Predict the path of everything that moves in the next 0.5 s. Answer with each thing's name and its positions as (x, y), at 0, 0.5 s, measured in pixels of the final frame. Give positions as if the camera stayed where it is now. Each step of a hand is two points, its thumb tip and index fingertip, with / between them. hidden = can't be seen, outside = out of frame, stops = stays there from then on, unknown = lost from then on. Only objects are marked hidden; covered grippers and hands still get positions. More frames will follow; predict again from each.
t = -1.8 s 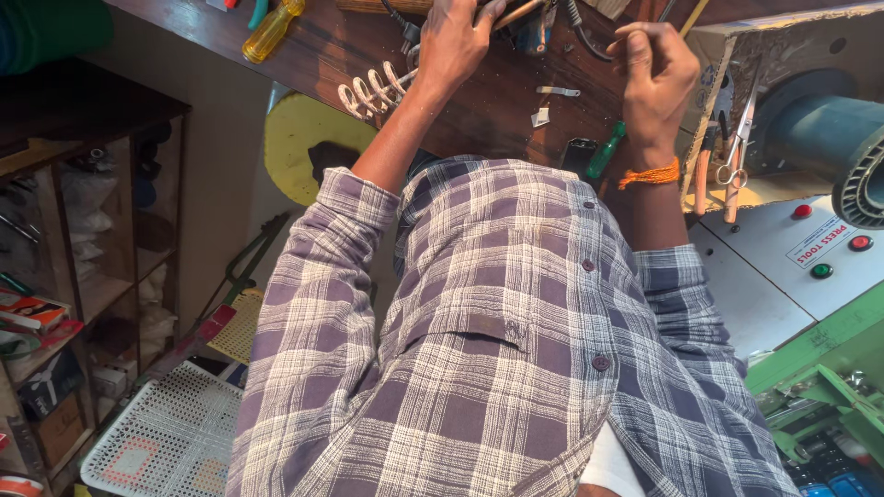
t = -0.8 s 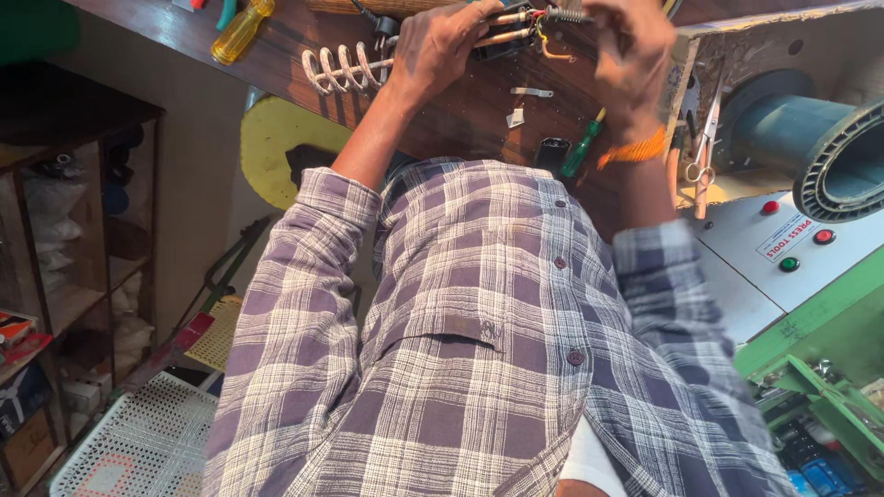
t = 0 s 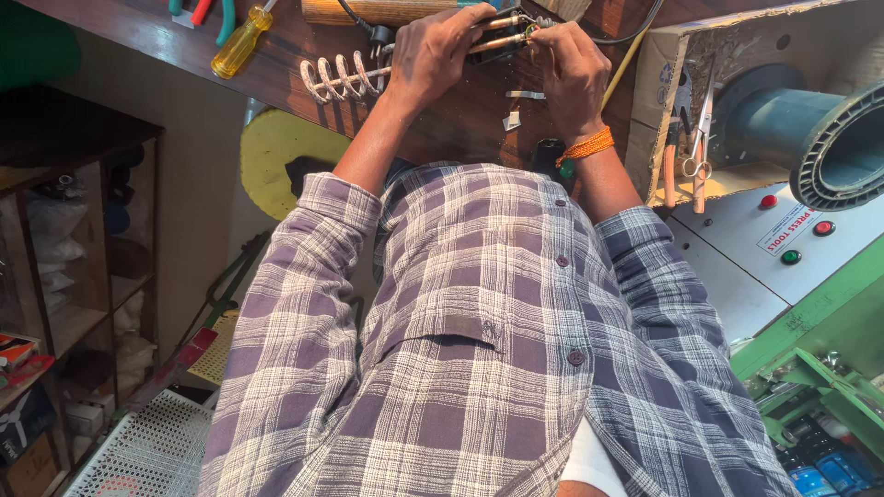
left hand: (489, 19)/outside (495, 43)/outside
right hand: (532, 37)/(537, 31) (534, 9)/(529, 9)

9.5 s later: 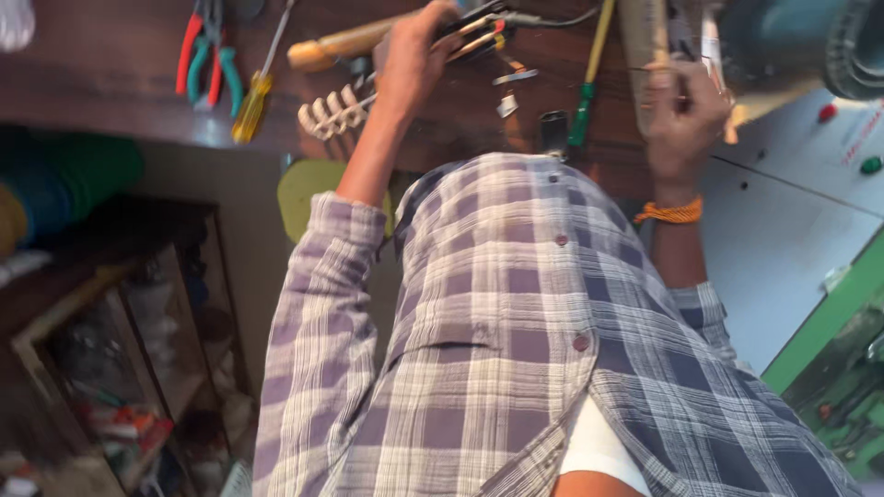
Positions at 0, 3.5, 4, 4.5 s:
immersion heater rod with coil and cord: (398, 83) hidden hidden (689, 139)
black plastic handle housing: (477, 19) hidden hidden (763, 103)
steel scissors: (711, 55) outside (864, 87) (831, 84)
right hand: (658, 75)/(651, 76) outside unknown

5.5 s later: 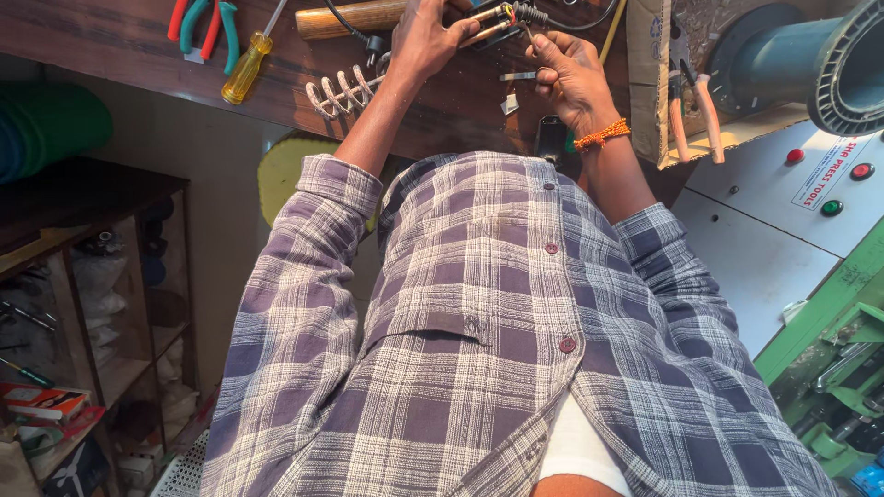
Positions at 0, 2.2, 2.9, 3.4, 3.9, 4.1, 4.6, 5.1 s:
immersion heater rod with coil and cord: (403, 69) (417, 55) (422, 54) (426, 54) (425, 60) (424, 63) (428, 80) (428, 77)
black plastic handle housing: (497, 25) (509, 7) outside outside (533, 22) (532, 31) (530, 52) (545, 53)
left hand: (496, 8)/outside (508, 7)/outside outside (534, 10)/outside (548, 12)/(531, 2) (538, 15)/(522, 13) (534, 17)/outside (521, 21)/(518, 14)

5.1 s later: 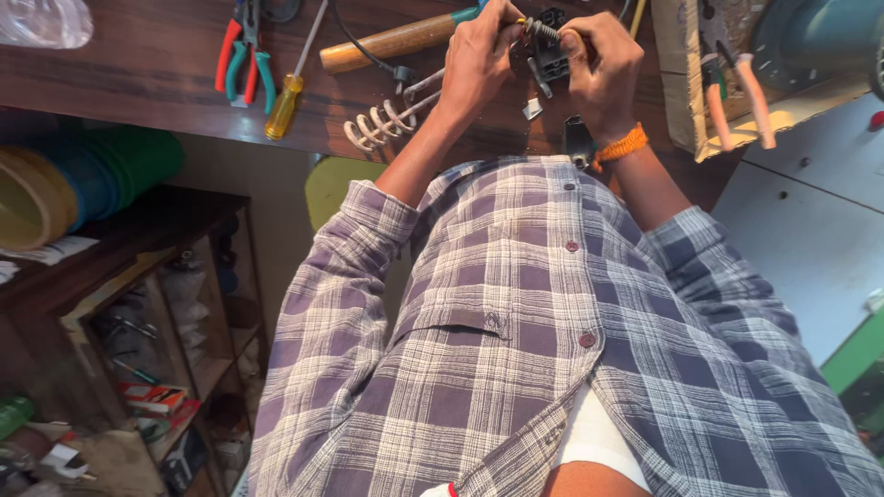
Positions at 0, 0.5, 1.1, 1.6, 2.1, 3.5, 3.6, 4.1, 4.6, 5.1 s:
immersion heater rod with coil and cord: (431, 91) (437, 88) (446, 85) (435, 88) (443, 84) (467, 79) (469, 78) (462, 88) (451, 87) (450, 87)
black plastic handle housing: (550, 52) (550, 52) (550, 52) (550, 52) (550, 52) outside outside (539, 36) stops
left hand: (525, 14)/(521, 6) (532, 22)/(533, 21) (538, 31)/(526, 30) (510, 14)/(510, 1) (512, 41)/(509, 31) (518, 59)/(513, 42) (523, 59)/(516, 33) (517, 65)/(519, 11) (505, 51)/(512, 28) (515, 46)/(522, 7)
right hand: (562, 32)/(566, 34) (533, 43)/(524, 38) outside (501, 28)/(486, 34) (575, 55)/(573, 33) outside outside (561, 24)/(554, 11) (561, 26)/(550, 13) (557, 25)/(546, 15)

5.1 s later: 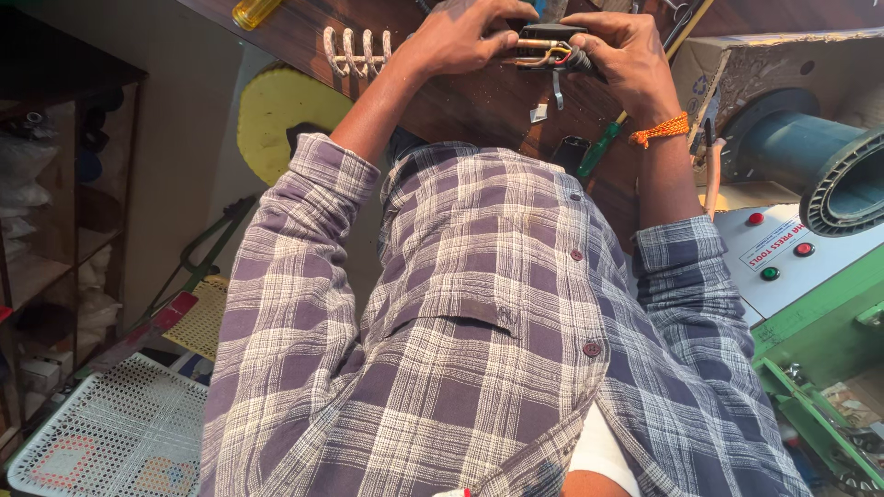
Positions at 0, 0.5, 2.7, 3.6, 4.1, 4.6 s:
immersion heater rod with coil and cord: (442, 54) (444, 54) (455, 26) (430, 27) (446, 24) (421, 53)
black plastic handle housing: (550, 39) (549, 46) (560, 19) (564, 35) (576, 36) (540, 55)
left hand: (526, 42)/(547, 4) (518, 29)/outside (542, 37)/outside (539, 30)/outside (555, 2)/outside (517, 37)/(515, 41)
right hand: (572, 40)/(564, 23) (578, 35)/(566, 22) (565, 31)/(579, 5) (532, 9)/outside (540, 10)/outside (539, 46)/(544, 13)

